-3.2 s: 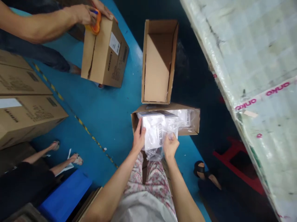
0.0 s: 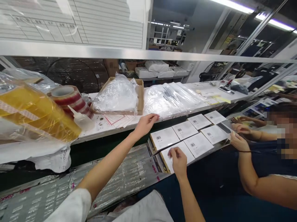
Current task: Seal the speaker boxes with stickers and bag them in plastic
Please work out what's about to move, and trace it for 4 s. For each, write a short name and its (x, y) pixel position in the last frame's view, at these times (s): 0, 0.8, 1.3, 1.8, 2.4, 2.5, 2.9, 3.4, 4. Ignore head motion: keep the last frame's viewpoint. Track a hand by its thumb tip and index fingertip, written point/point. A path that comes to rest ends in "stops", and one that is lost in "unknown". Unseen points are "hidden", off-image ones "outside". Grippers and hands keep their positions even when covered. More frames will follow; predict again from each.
clear plastic bag: hidden hidden (169, 106) (209, 181) (212, 206) (206, 203) (193, 187) (193, 192) (157, 198)
white Thunder Trail Pro speaker box: (174, 157) (174, 157) (174, 157) (174, 157) (174, 157) (174, 157) (174, 157) (182, 170) (144, 176)
left hand: (158, 118)/(159, 118) (157, 112)/(154, 109) (166, 108)/(158, 108) (178, 173)/(175, 179) (186, 179)/(182, 187) (186, 181)/(176, 189) (164, 168)/(160, 174) (176, 174)/(162, 161) (129, 175)/(123, 184)
right hand: (170, 149)/(169, 155) (168, 100)/(167, 100) (182, 113)/(180, 114) (189, 163)/(181, 145) (194, 192)/(186, 179) (194, 185)/(196, 185) (197, 168)/(202, 171) (196, 169)/(194, 161) (158, 165)/(164, 172)

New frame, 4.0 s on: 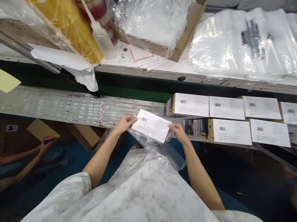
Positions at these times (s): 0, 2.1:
clear plastic bag: (155, 145) (146, 139)
white Thunder Trail Pro speaker box: (151, 126) (148, 120)
right hand: (168, 125)/(170, 132) (168, 112)/(160, 114)

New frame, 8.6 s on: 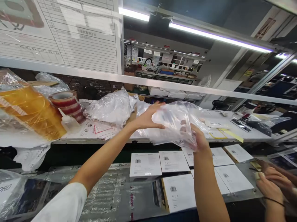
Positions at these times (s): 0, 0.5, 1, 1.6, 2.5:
clear plastic bag: (174, 123) (142, 188) outside outside outside
left hand: (166, 128)/(165, 112) (127, 151)/(125, 145) (103, 214)/(102, 211) outside (113, 199)/(104, 219)
right hand: (188, 121)/(183, 122) (179, 187)/(179, 158) outside/(124, 218) outside (149, 214)/(147, 213)

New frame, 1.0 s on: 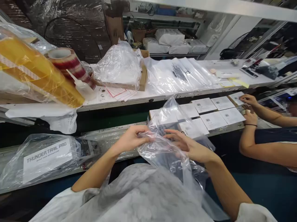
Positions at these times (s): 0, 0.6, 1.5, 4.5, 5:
clear plastic bag: (174, 151) (180, 157) (168, 149) hidden hidden
left hand: (154, 139)/(152, 139) (145, 161)/(141, 161) (147, 139)/(143, 149) unknown
right hand: (177, 148)/(167, 140) (174, 150)/(169, 152) (179, 139)/(175, 140) unknown

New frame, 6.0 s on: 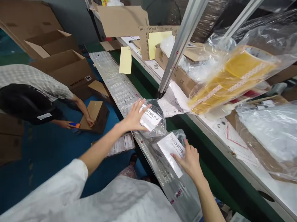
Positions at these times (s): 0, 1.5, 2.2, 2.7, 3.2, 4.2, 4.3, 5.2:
clear plastic bag: (148, 118) (141, 88) (143, 84) stops
white Thunder Trail Pro speaker box: (149, 118) (140, 89) (143, 84) stops
clear plastic bag: (173, 157) (135, 69) (132, 84) (133, 85) hidden hidden hidden hidden
white Thunder Trail Pro speaker box: (173, 152) (134, 69) (132, 83) (132, 85) hidden hidden hidden hidden
left hand: (150, 132)/(151, 106) (143, 76)/(143, 78) (140, 71)/(140, 67) unknown
right hand: (173, 151)/(182, 139) (128, 92)/(125, 91) (126, 118)/(144, 111) (123, 112)/(132, 107) outside outside outside outside

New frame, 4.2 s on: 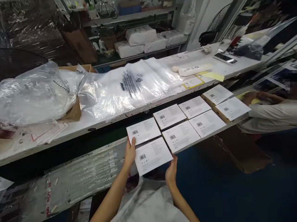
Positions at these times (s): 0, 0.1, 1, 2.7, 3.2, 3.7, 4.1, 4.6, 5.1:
white speaker box with barcode: (153, 156) (146, 159) (117, 177) stops
white speaker box with barcode: (143, 131) (139, 133) (111, 149) hidden hidden (115, 147) stops
clear plastic bag with caution print: (111, 94) (111, 94) (111, 94) (131, 166) (160, 176) (147, 209) (152, 220) outside outside
left hand: (133, 137)/(132, 134) (130, 140)/(130, 137) (100, 155)/(103, 153) (54, 172)/(72, 157) (57, 214)/(68, 198) outside outside/(120, 219) outside outside
right hand: (172, 159)/(168, 157) (168, 159)/(165, 157) (128, 152)/(129, 137) (103, 156)/(108, 152) (85, 180)/(108, 159) (104, 218)/(118, 202) outside outside outside/(100, 217)

